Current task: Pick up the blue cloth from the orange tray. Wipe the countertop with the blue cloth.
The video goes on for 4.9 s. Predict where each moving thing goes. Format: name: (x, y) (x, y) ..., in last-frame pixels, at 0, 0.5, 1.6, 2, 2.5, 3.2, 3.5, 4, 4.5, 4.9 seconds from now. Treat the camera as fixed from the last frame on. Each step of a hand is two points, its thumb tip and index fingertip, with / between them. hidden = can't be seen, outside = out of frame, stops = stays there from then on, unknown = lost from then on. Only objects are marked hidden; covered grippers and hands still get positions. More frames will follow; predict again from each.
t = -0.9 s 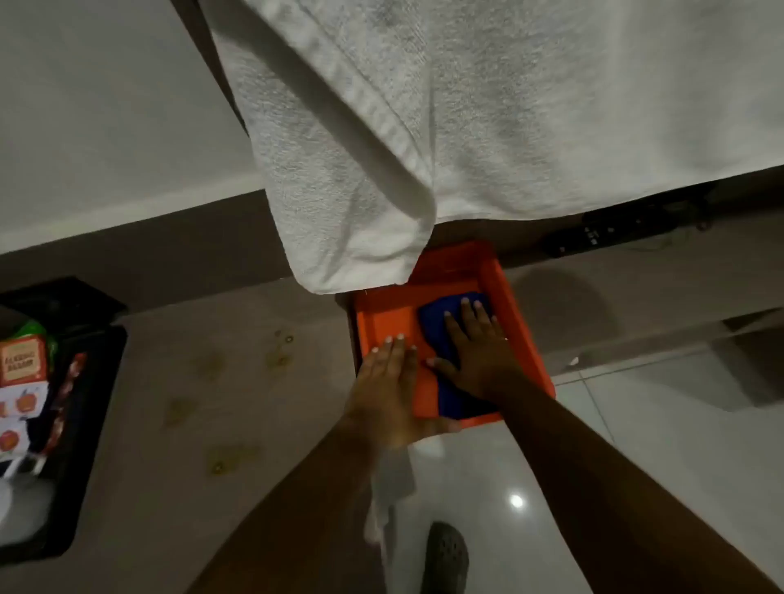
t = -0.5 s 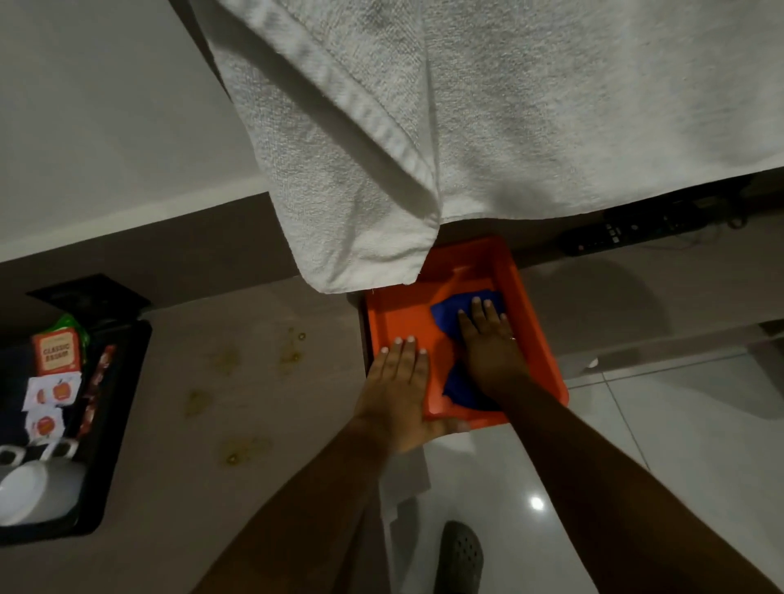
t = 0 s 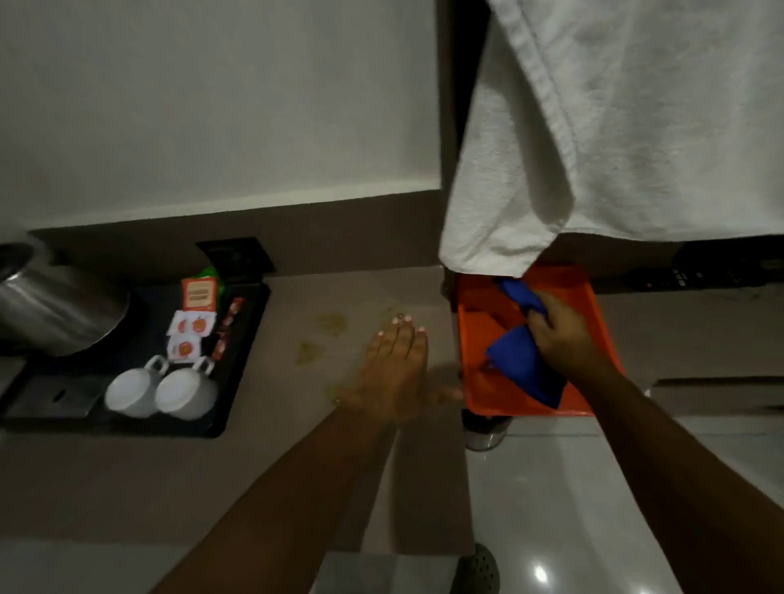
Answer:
blue cloth: (528, 347) (367, 480) (303, 456) (388, 400) (390, 409) (414, 352) (328, 351) (354, 307) (366, 347) (301, 346)
left hand: (457, 390)/(419, 323) (269, 509)/(235, 468) (198, 450)/(133, 456) (202, 451)/(140, 457) (200, 451)/(145, 453) (197, 453)/(142, 452) (196, 451)/(143, 450) (202, 453)/(147, 451) stops
right hand: (530, 312)/(527, 296) (334, 477)/(361, 424) (268, 452)/(284, 403) (358, 386)/(385, 351) (360, 392)/(377, 356) (388, 336)/(407, 310) (297, 342)/(310, 314) (328, 296)/(353, 276) (341, 336)/(352, 308) (272, 336)/(300, 310)

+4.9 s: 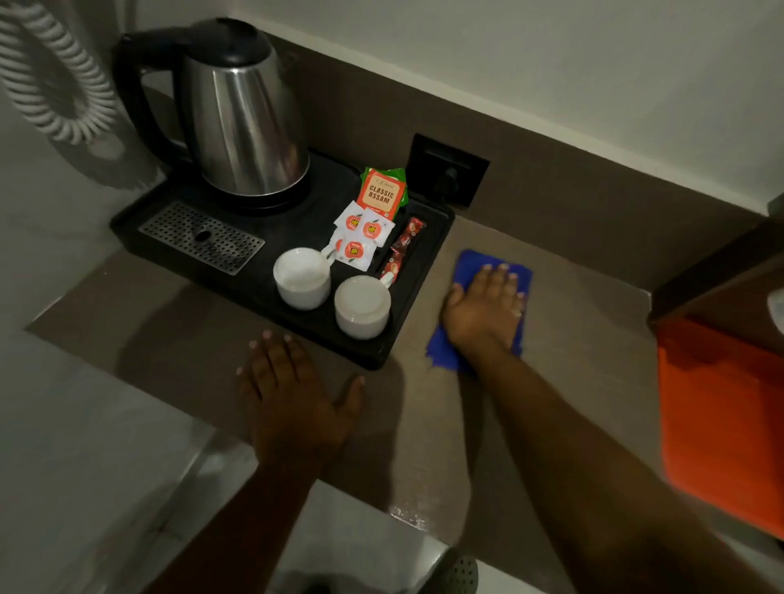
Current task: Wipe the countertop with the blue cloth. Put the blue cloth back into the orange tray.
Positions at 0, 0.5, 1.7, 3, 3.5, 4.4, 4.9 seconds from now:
blue cloth: (481, 310) (588, 436) (572, 514) (481, 286) (561, 355) (537, 503) (775, 529)
left hand: (353, 381)/(285, 345) (357, 382)/(286, 343) (359, 383)/(284, 342) (362, 381)/(285, 338) (362, 385)/(285, 345) (363, 403)/(299, 358) (662, 472)/(642, 379)
right hand: (460, 285)/(493, 269) (572, 400)/(612, 390) (535, 479)/(556, 428) (454, 261)/(478, 243) (538, 325)/(576, 319) (519, 469)/(541, 429) outside

